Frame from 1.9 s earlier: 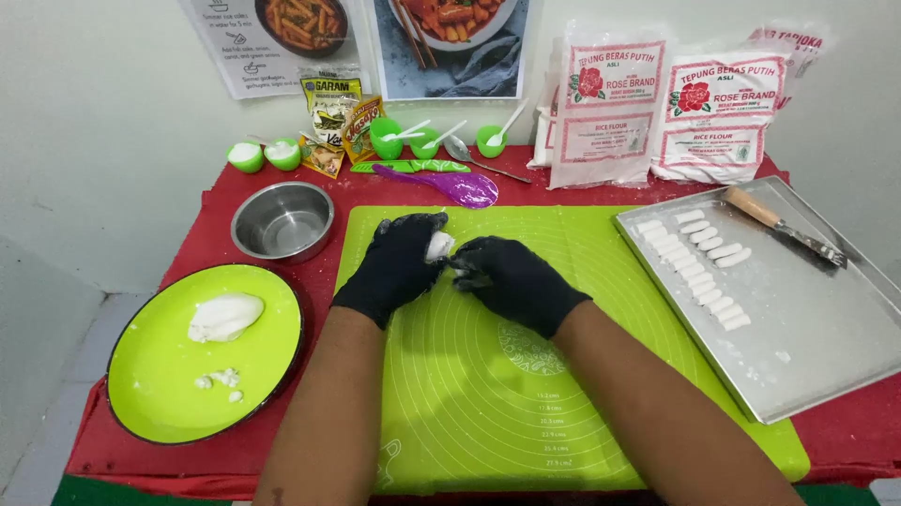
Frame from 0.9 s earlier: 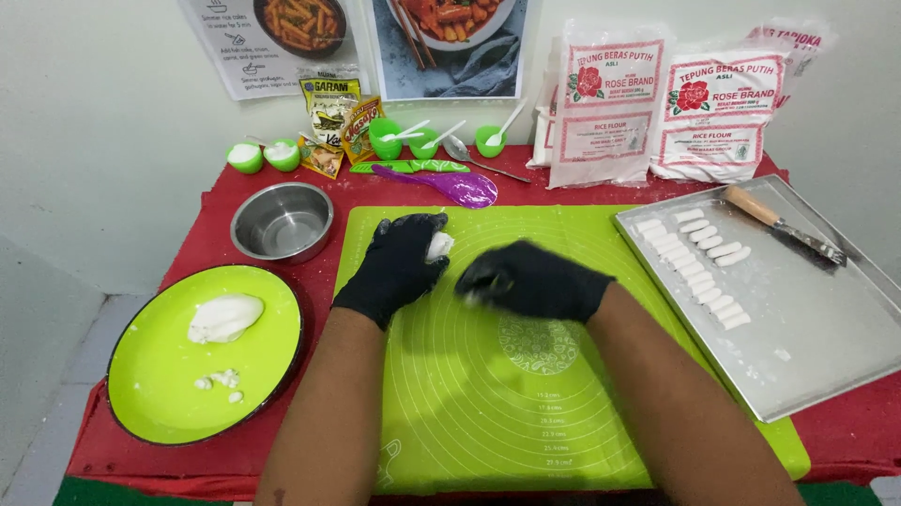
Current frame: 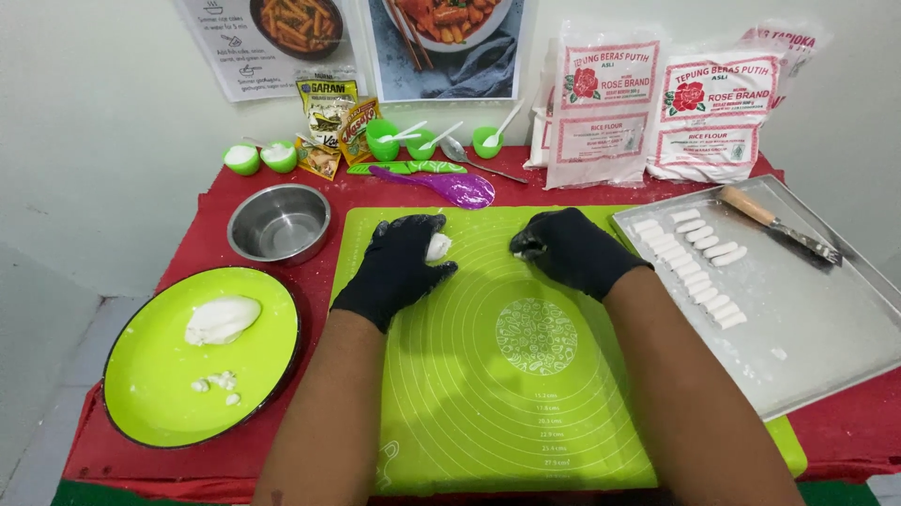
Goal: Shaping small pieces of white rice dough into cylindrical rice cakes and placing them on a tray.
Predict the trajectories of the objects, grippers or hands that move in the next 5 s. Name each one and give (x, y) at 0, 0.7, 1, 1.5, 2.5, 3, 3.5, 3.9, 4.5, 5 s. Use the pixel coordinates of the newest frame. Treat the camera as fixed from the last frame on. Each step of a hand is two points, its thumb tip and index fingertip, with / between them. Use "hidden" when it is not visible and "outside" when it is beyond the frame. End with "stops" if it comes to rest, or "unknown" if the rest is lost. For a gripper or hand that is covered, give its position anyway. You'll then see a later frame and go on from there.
small piece of white rice dough: (518, 254) (522, 236) (523, 251) (525, 263) (510, 282) (509, 252) (499, 322) (496, 299) (531, 255) (531, 250)
left hand: (455, 262)/(439, 216) (454, 261)/(440, 217) (455, 261)/(441, 217) (454, 261)/(440, 218) (455, 262)/(440, 217) (456, 262)/(440, 218) (455, 261)/(440, 218) (455, 263)/(441, 219) (460, 258)/(444, 204) (509, 299)/(508, 252)
right hand: (523, 253)/(519, 249) (524, 242)/(523, 235) (525, 255)/(523, 244) (529, 240)/(527, 235) (507, 278)/(506, 266) (506, 258)/(511, 250) (498, 318)/(502, 305) (490, 314)/(493, 294) (526, 255)/(521, 248) (531, 275)/(533, 263)

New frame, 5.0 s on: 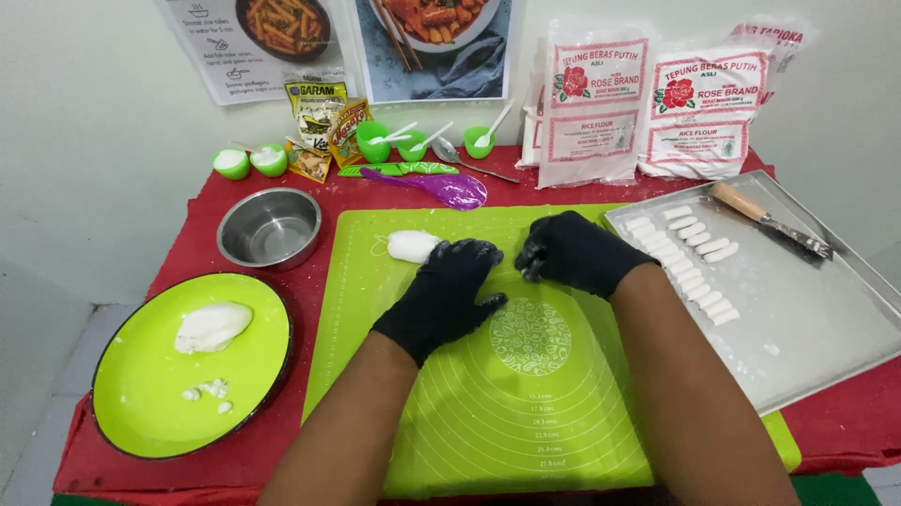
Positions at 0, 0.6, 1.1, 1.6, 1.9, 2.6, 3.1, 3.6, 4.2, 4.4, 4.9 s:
small piece of white rice dough: (524, 250) (524, 244) (549, 258) (547, 304) (538, 262) (518, 254) (533, 254) (534, 286) (517, 258) (503, 218) (510, 237)
right hand: (524, 274)/(526, 263) (522, 246)/(521, 238) (544, 244)/(541, 236) (544, 313)/(541, 294) (532, 254)/(532, 243) (518, 256)/(520, 248) (543, 235)/(538, 227) (531, 290)/(531, 279) (525, 264)/(518, 251) (518, 241)/(510, 230) (508, 232)/(498, 228)

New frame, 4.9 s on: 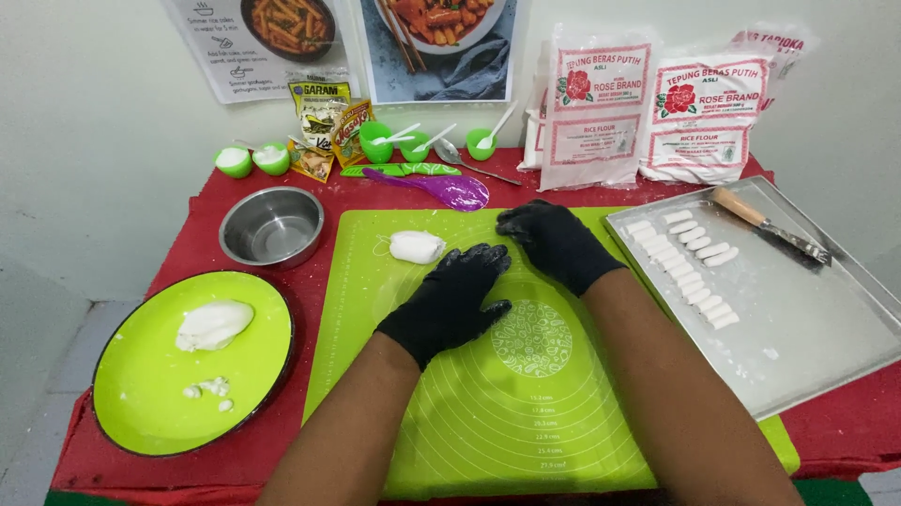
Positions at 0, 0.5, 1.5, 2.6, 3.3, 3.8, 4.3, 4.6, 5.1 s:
small piece of white rice dough: (514, 238) (521, 259) (529, 232) (541, 228) (536, 230) (532, 232) (536, 264) (534, 255) (541, 245)
right hand: (512, 233)/(502, 230) (522, 265)/(520, 254) (531, 246)/(524, 225) (536, 234)/(535, 219) (541, 275)/(543, 260) (528, 243)/(527, 222) (533, 261)/(533, 245) (533, 257)/(533, 248) (537, 245)/(533, 240)

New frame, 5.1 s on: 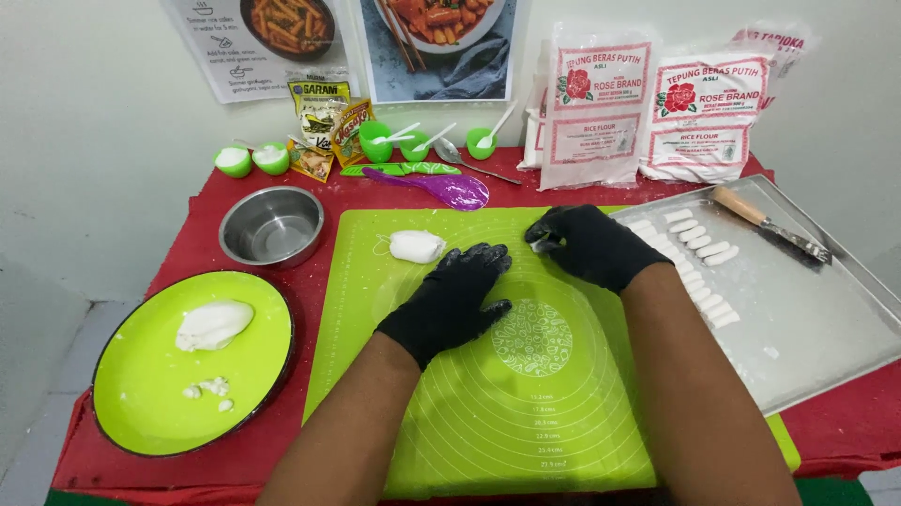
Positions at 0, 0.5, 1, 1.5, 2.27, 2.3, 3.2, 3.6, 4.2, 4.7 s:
small piece of white rice dough: (539, 245) (533, 296) (529, 286) (533, 244) (547, 205) (551, 195) (577, 306) (568, 269) (568, 267) (568, 326)
left hand: (513, 305)/(509, 260) (514, 304)/(508, 259) (512, 304)/(506, 258) (513, 306)/(507, 259) (515, 305)/(508, 257) (514, 305)/(508, 256) (530, 320)/(530, 274) stops
right hand: (535, 244)/(532, 240) (533, 301)/(527, 289) (523, 299)/(523, 277) (527, 250)/(521, 237) (536, 213)/(538, 193) (537, 207)/(540, 186) (572, 310)/(575, 297) (562, 274)/(563, 265) (565, 276)/(567, 261) (568, 338)/(566, 322)

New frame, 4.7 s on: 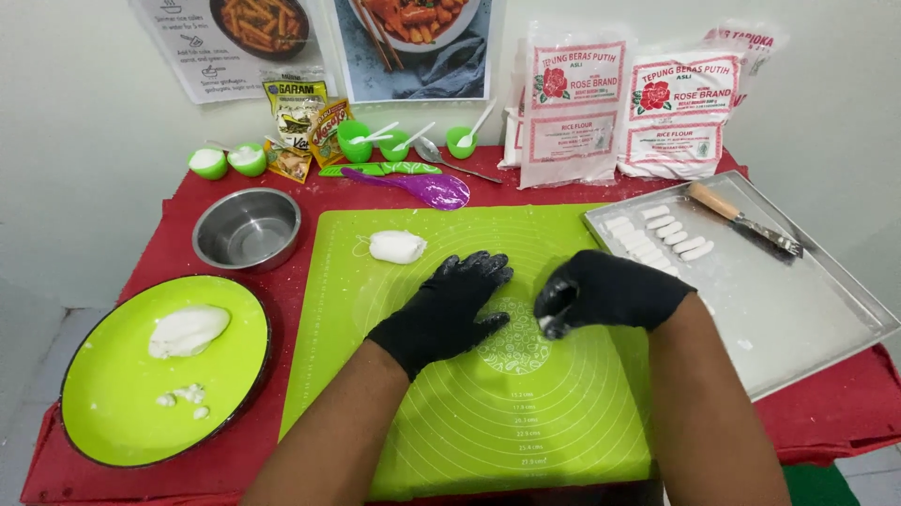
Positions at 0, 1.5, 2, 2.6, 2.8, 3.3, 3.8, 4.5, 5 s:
small piece of white rice dough: (546, 323) (538, 300) (543, 311) (531, 312) (525, 310) (520, 289) (514, 285) (518, 263) (491, 308)
left hand: (512, 319)/(509, 271) (510, 318)/(507, 273) (513, 319)/(510, 272) (511, 317)/(510, 272) (506, 314)/(509, 272) (510, 312)/(509, 270) (507, 310)/(510, 266) (507, 309)/(508, 268) (443, 224)/(440, 213)
right hand: (546, 335)/(544, 320) (526, 312)/(537, 295) (535, 317)/(539, 298) (524, 301)/(524, 301) (520, 319)/(525, 304) (530, 292)/(528, 282) (509, 289)/(501, 277) (505, 278)/(504, 252) (503, 277)/(484, 260)

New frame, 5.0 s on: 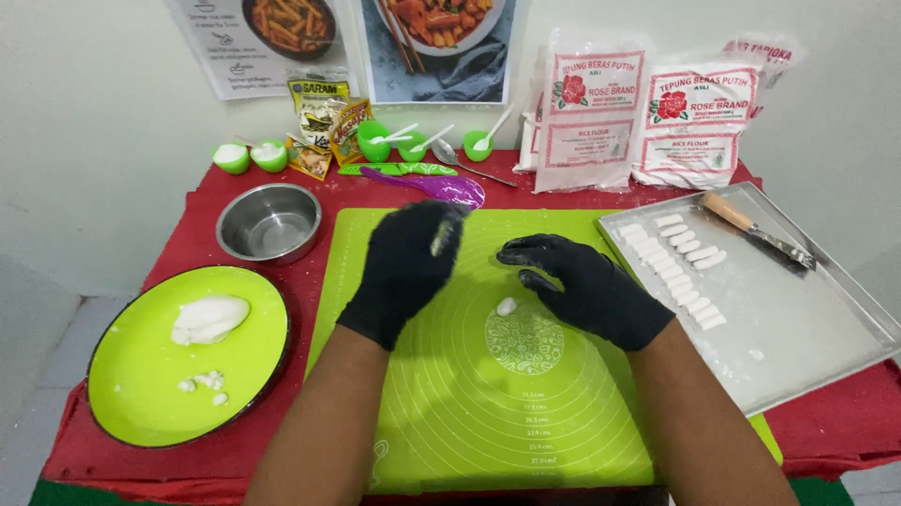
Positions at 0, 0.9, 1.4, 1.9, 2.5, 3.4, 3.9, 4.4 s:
small piece of white rice dough: (507, 306) (530, 328) hidden hidden (533, 333) hidden hidden (544, 339)
left hand: (461, 223)/(458, 212) (372, 203)/(388, 192) (376, 206)/(392, 193) (387, 196)/(396, 188) (384, 202)/(397, 195) (399, 202)/(395, 191) (395, 205)/(403, 199) (395, 208)/(405, 200)
right hand: (520, 277)/(502, 259) (552, 401)/(541, 350) (516, 395)/(509, 315) (461, 314)/(459, 245) (557, 417)/(538, 348) (468, 349)/(463, 276) (509, 394)/(492, 318) (575, 450)/(557, 370)

